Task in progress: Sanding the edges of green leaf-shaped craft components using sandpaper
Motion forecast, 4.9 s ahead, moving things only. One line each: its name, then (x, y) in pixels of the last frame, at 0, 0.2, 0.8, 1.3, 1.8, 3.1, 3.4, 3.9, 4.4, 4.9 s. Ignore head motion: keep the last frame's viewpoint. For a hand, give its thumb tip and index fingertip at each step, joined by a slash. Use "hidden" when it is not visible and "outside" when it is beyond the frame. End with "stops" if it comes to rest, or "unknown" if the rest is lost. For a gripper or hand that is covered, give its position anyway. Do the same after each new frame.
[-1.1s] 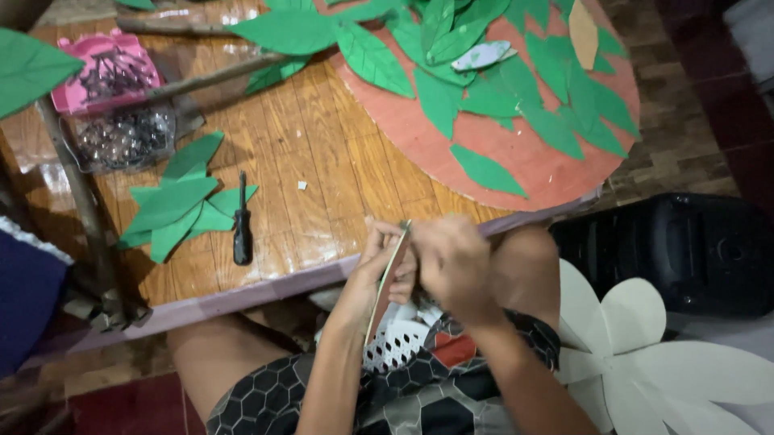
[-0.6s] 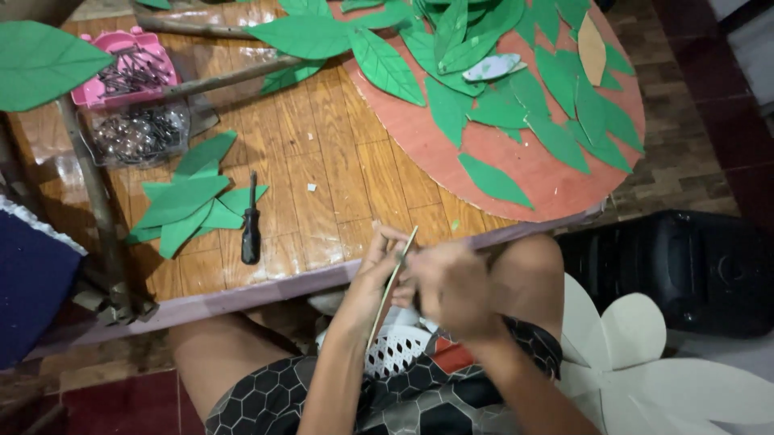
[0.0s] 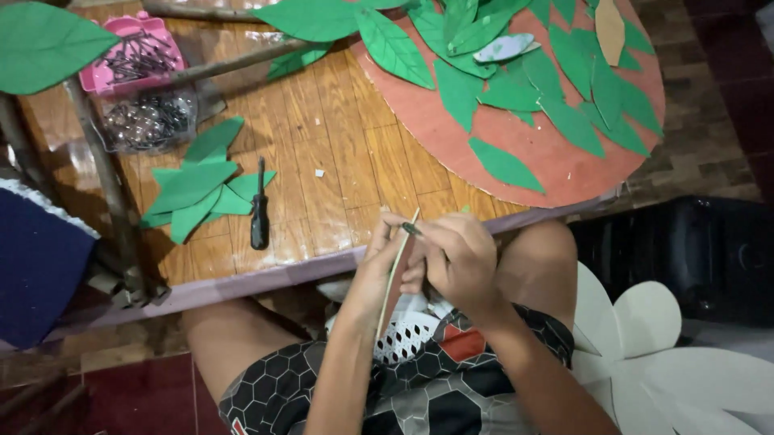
small dark sandpaper piece: (411, 230) (383, 282) (441, 206) (443, 205) (428, 220) (412, 213) (414, 216) (440, 218) (428, 209) (419, 231)
right hand: (424, 238)/(413, 230) (404, 277)/(392, 281) (443, 200)/(436, 195) (444, 199)/(432, 201) (414, 225)/(416, 201) (414, 231)/(421, 206) (413, 237)/(427, 208) (422, 225)/(437, 211) (436, 211)/(423, 207) (429, 232)/(419, 229)

